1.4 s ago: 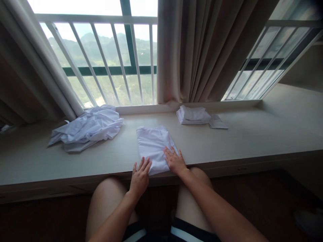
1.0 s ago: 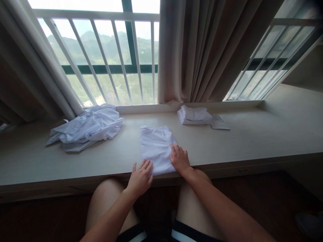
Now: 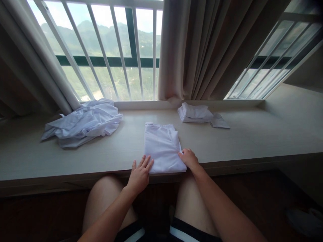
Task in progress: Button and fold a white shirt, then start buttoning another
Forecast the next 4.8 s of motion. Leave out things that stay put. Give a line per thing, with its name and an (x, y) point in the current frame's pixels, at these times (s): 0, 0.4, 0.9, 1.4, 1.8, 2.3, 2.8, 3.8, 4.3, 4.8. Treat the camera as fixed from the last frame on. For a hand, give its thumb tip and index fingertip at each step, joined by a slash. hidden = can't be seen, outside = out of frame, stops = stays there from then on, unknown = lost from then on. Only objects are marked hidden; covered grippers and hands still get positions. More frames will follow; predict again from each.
white shirt, folded: (163, 148) (164, 148) (163, 149) (163, 151) (160, 155) (157, 163) (156, 152) (156, 149) (155, 140) (154, 135)
left hand: (145, 173)/(154, 161) (163, 150)/(162, 142) (160, 156)/(160, 147) (136, 173)/(149, 159) (139, 173)/(147, 170) (141, 177)/(148, 171) (141, 147)/(140, 160) (156, 150)/(152, 141) (153, 137)/(150, 131) (152, 132)/(149, 126)
right hand: (180, 153)/(182, 155) (168, 141)/(166, 134) (167, 144)/(168, 137) (186, 170)/(174, 156) (180, 170)/(172, 165) (177, 165)/(174, 166) (172, 138)/(171, 143) (156, 149)/(159, 141) unknown

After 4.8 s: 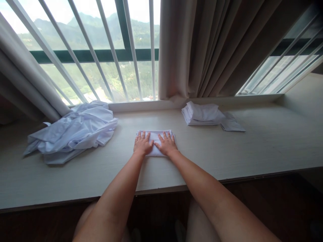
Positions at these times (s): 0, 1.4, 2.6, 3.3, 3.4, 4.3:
white shirt, folded: (155, 143) (174, 198) (206, 107) (203, 107) stops
left hand: (153, 141)/(149, 132) (163, 184)/(157, 169) (147, 163)/(144, 155) (148, 163)/(145, 155) (148, 164)/(146, 155) (95, 141)/(90, 135)
right hand: (155, 143)/(159, 134) (175, 198)/(166, 188) (208, 111)/(207, 112) (191, 109)/(194, 107) unknown

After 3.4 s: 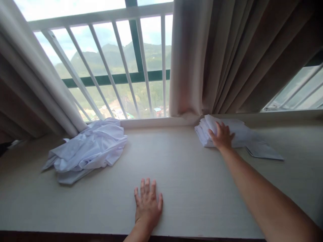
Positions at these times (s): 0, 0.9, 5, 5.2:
white long-sleeved shirt: (91, 148) (92, 146) outside outside
left hand: (157, 195)/(155, 182) (105, 163)/(101, 156) unknown

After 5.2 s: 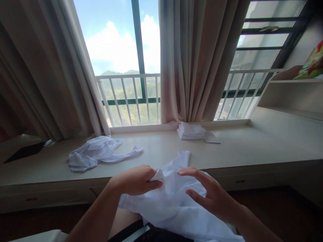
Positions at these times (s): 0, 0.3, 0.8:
right hand: (188, 194)/(180, 179) (158, 183)/(156, 181) (173, 162)/(176, 168)

